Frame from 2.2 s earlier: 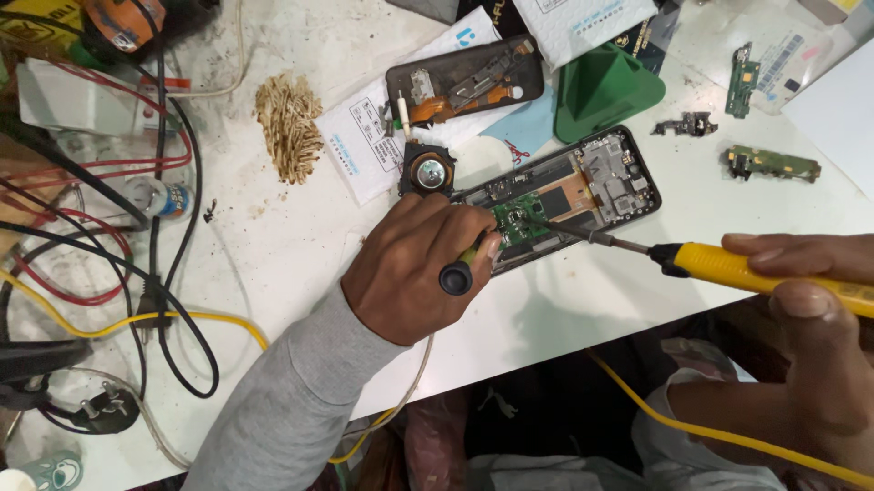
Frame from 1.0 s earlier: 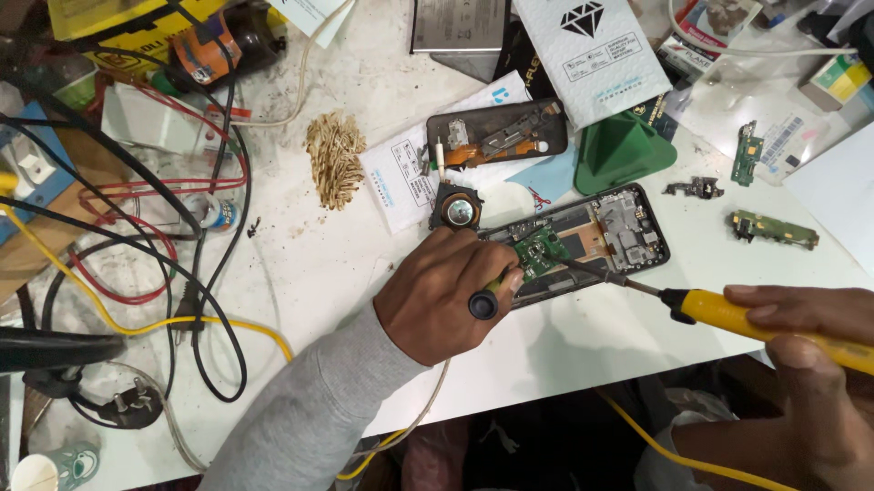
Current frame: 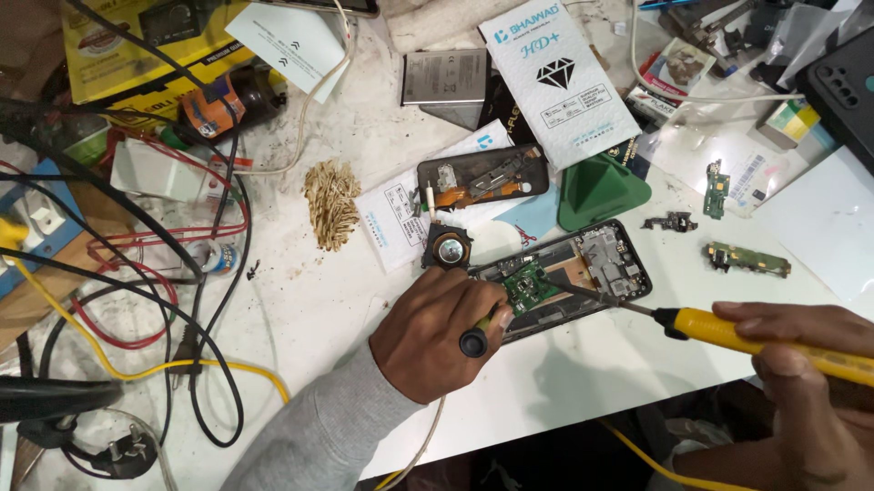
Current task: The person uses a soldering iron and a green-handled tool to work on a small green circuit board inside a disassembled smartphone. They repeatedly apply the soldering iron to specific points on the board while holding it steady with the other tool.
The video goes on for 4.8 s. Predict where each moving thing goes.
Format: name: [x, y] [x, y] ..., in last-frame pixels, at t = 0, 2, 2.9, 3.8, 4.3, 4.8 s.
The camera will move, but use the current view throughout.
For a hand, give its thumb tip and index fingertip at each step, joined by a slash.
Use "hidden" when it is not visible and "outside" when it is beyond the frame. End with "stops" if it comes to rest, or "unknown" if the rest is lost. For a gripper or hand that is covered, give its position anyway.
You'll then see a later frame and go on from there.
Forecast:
yellow soldering iron: [705, 326] hidden [401, 221] [401, 222] [655, 187] [823, 330]
green-handled screwdriver with black cap: [481, 330] [524, 358] [525, 355] [521, 362] [510, 373] [513, 361]
small green circuit board: [527, 286] [526, 323] [531, 320] [536, 319] [549, 329] [569, 313]
left hand: [501, 311]/[491, 308] [512, 347]/[501, 334] [513, 346]/[499, 332] [523, 349]/[502, 340] [525, 361]/[518, 356] [534, 342]/[531, 342]
right hand: [756, 344]/[757, 335] [659, 218]/[660, 205] [412, 212]/[404, 198] [409, 204]/[400, 191] [705, 151]/[673, 141] outside

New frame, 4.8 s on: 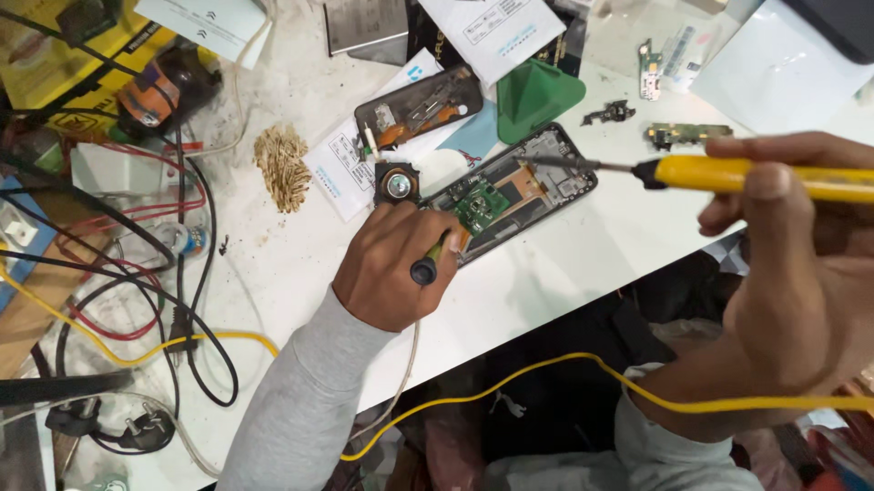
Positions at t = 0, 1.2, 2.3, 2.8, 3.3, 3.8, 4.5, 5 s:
yellow soldering iron: [694, 172] [677, 245] [673, 252] [678, 250] [688, 233] [689, 235] stops
right hand: [769, 163]/[743, 171] [766, 262]/[749, 253] [755, 267]/[730, 263] [755, 264]/[728, 261] [755, 258]/[729, 255] [760, 257]/[733, 252] stops

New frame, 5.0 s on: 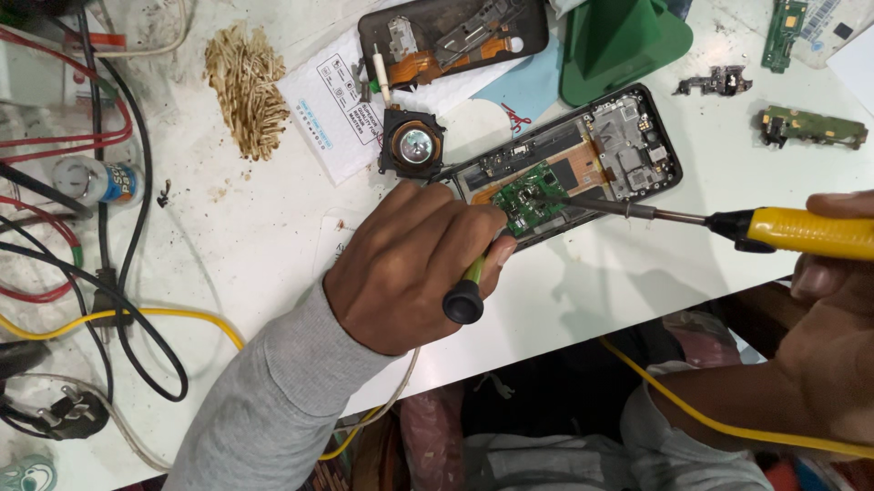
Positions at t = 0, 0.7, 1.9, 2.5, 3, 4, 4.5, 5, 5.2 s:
yellow soldering iron: [782, 229] [776, 226] [778, 229] [786, 211] [783, 216] [786, 226] [790, 223] [786, 226] [782, 232]
right hand: outside/[831, 252] [873, 274]/[825, 245] outside/[824, 245] outside/[818, 234] outside/[817, 230] outside/[822, 243] [872, 281]/[820, 242] outside/[828, 245] outside/[828, 251]

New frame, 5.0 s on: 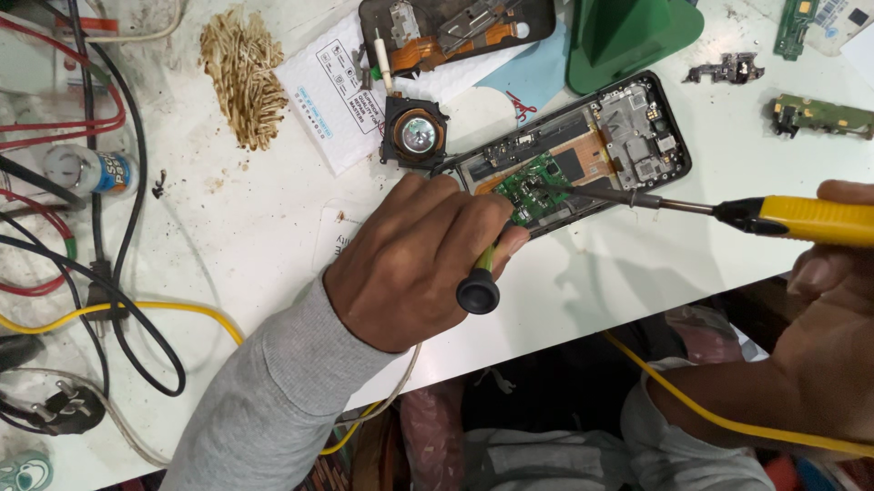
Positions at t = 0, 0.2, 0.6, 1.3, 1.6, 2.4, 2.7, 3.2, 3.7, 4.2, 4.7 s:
yellow soldering iron: [795, 217] [790, 224] [783, 239] [777, 254] [796, 246] [749, 254] [740, 275] [743, 280] [739, 278] [725, 291] [713, 299]
right hand: outside/[837, 237] outside/[838, 243] outside/[850, 255] outside/[844, 262] outside/[843, 256] [838, 293]/[825, 284] [726, 390]/[819, 326] [719, 391]/[831, 322] [688, 411]/[830, 327] [693, 415]/[826, 320] [707, 414]/[831, 319]

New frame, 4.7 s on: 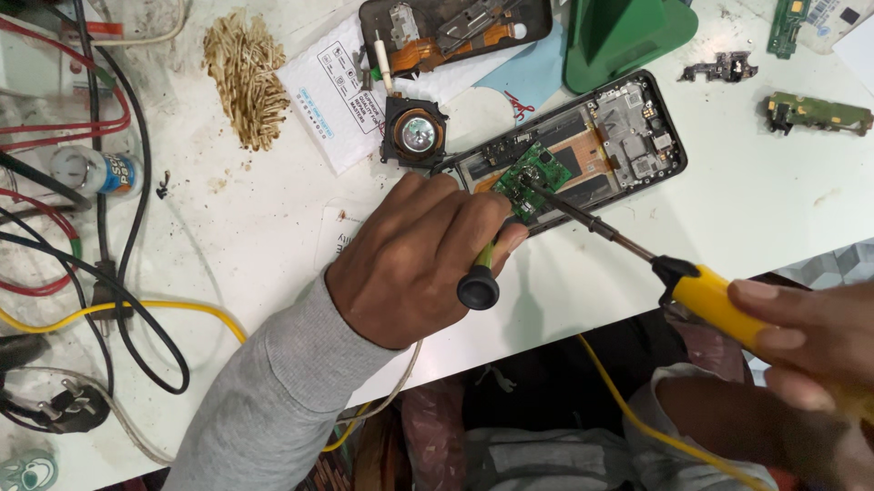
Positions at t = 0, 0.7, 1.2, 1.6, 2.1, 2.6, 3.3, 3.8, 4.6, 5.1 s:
yellow soldering iron: [709, 296] [685, 313] [695, 311] [704, 314] [744, 297] [726, 295] [711, 301] [699, 300] [708, 288] [767, 238]
right hand: [704, 410]/[824, 314] [713, 403]/[805, 313] [722, 401]/[792, 315] [735, 400]/[794, 318] [757, 389]/[798, 313] [776, 374]/[798, 306] [759, 381]/[789, 317] [736, 361]/[755, 316] [783, 343]/[786, 303] [870, 300]/[838, 287]

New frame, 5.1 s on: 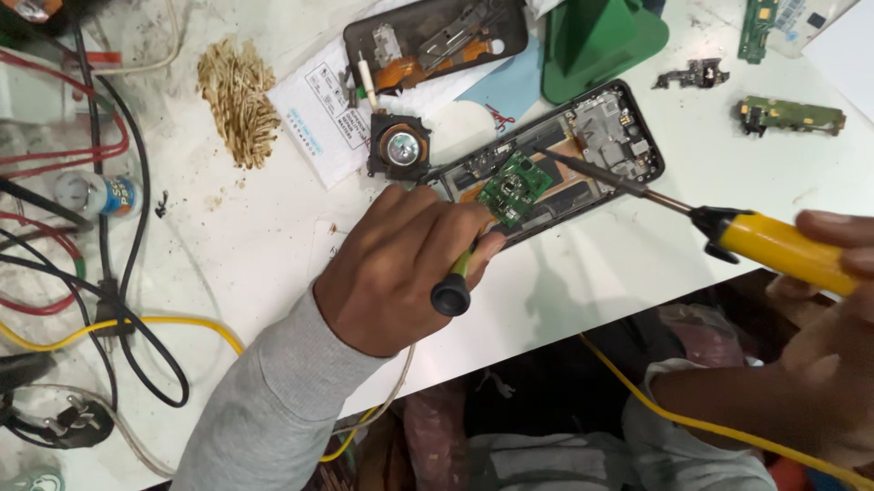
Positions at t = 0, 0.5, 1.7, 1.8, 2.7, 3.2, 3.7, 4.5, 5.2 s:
yellow soldering iron: [758, 239] [747, 235] [741, 239] [739, 244] [715, 267] [741, 235] [739, 237] [704, 271] [725, 255]
right hand: [861, 299]/[831, 287] [869, 279]/[829, 271] [764, 307]/[804, 294] [752, 322]/[802, 305] [674, 383]/[788, 298] [784, 307]/[822, 257] [770, 314]/[826, 262] [700, 362]/[767, 307] [687, 381]/[789, 312]

